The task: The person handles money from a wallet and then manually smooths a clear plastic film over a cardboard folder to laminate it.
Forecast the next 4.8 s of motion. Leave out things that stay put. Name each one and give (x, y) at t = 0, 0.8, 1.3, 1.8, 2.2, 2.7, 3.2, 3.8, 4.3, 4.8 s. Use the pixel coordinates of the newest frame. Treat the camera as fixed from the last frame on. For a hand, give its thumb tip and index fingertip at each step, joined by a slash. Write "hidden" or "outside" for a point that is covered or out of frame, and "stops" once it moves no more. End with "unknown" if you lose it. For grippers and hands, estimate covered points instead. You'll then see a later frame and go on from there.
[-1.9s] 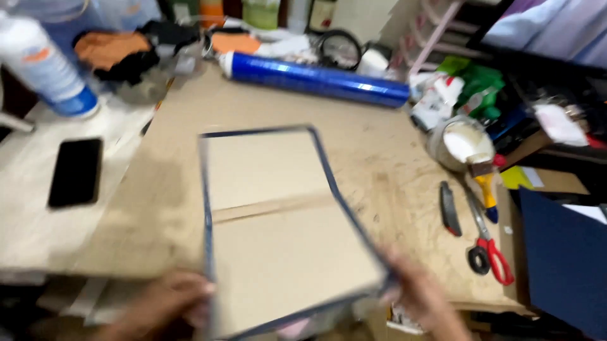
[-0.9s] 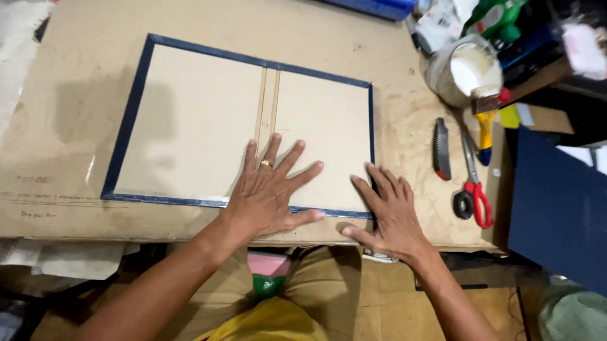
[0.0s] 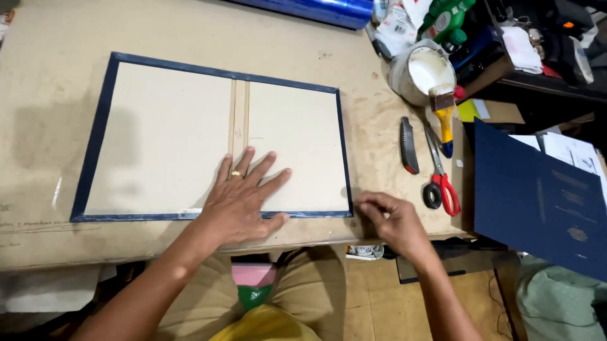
left hand: (284, 220)/(289, 175) (270, 219)/(269, 182) (271, 219)/(268, 183) (278, 217)/(272, 181) (272, 220)/(272, 181) (262, 221)/(264, 219) (266, 219)/(262, 216) (268, 214)/(262, 213) (305, 213)/(300, 175) (315, 211)/(302, 169)
right hand: (360, 207)/(352, 196) (343, 220)/(337, 195) (343, 218)/(339, 194) (351, 219)/(335, 213) (314, 216)/(313, 212) (315, 216)/(316, 218) (330, 217)/(332, 209) (340, 210)/(341, 211) (340, 209)/(342, 211) (346, 200)/(352, 172)

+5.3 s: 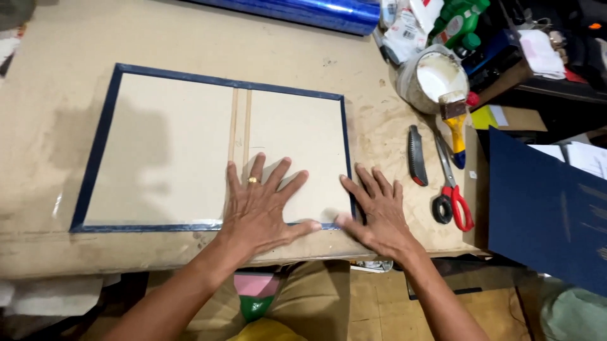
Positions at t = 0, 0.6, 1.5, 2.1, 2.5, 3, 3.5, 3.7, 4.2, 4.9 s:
cardboard folder with navy edges and clear film: (239, 154) (238, 155) (232, 154) (227, 154) (213, 151) (218, 149) (216, 149) (218, 151) (218, 156) (221, 156)
left hand: (317, 225)/(303, 179) (293, 200)/(296, 172) (235, 201)/(241, 175) (198, 208)/(208, 171) (173, 233)/(163, 169) (164, 214)/(165, 170) (154, 216)/(160, 171) (139, 216)/(154, 183) (136, 258)/(128, 234) (123, 256)/(131, 249)
right hand: (328, 226)/(339, 179) (319, 221)/(339, 178) (277, 202)/(274, 175) (236, 206)/(246, 172) (186, 236)/(203, 175) (190, 207)/(191, 180) (180, 205)/(187, 175) (197, 202)/(197, 176) (196, 224)/(197, 220) (153, 257)/(136, 244)

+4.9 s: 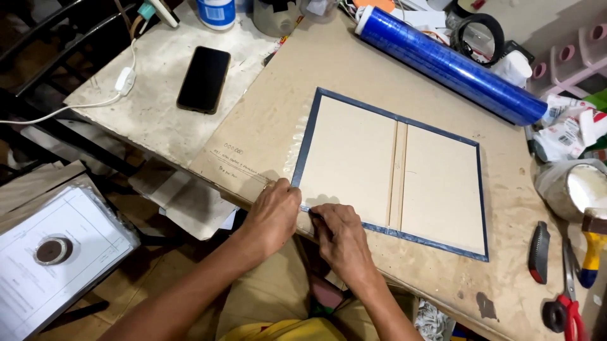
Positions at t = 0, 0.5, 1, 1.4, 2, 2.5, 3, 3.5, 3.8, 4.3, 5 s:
left hand: (286, 212)/(292, 209) (280, 216)/(294, 212) (282, 215)/(296, 215) (292, 209)/(294, 196) (289, 209)/(293, 195) (292, 212)/(290, 211) (305, 216)/(311, 200) (317, 215)/(323, 207) (319, 215)/(316, 214) (331, 211)/(339, 191) (399, 210)/(399, 187)
right hand: (316, 223)/(312, 208) (316, 222)/(315, 207) (315, 223)/(315, 206) (303, 213)/(298, 189) (302, 208)/(294, 171) (306, 227)/(293, 180) (327, 212)/(324, 212) (349, 224)/(342, 220) (355, 223)/(352, 225) (403, 239)/(416, 202) (406, 222)/(417, 193)

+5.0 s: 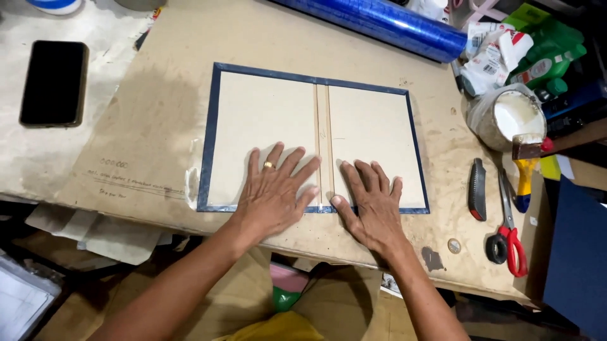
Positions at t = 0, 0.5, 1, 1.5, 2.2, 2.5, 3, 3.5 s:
left hand: (317, 192)/(318, 164) (295, 215)/(295, 164) (280, 190)/(288, 164) (267, 206)/(273, 165) (237, 191)/(251, 165) (238, 206)/(241, 168) (224, 205)/(231, 167) (215, 222)/(218, 167)
right hand: (332, 201)/(342, 165) (317, 206)/(334, 163) (299, 198)/(313, 159) (295, 203)/(315, 157) (293, 202)/(314, 156) (288, 210)/(315, 157) (280, 205)/(310, 157) (196, 233)/(190, 193)

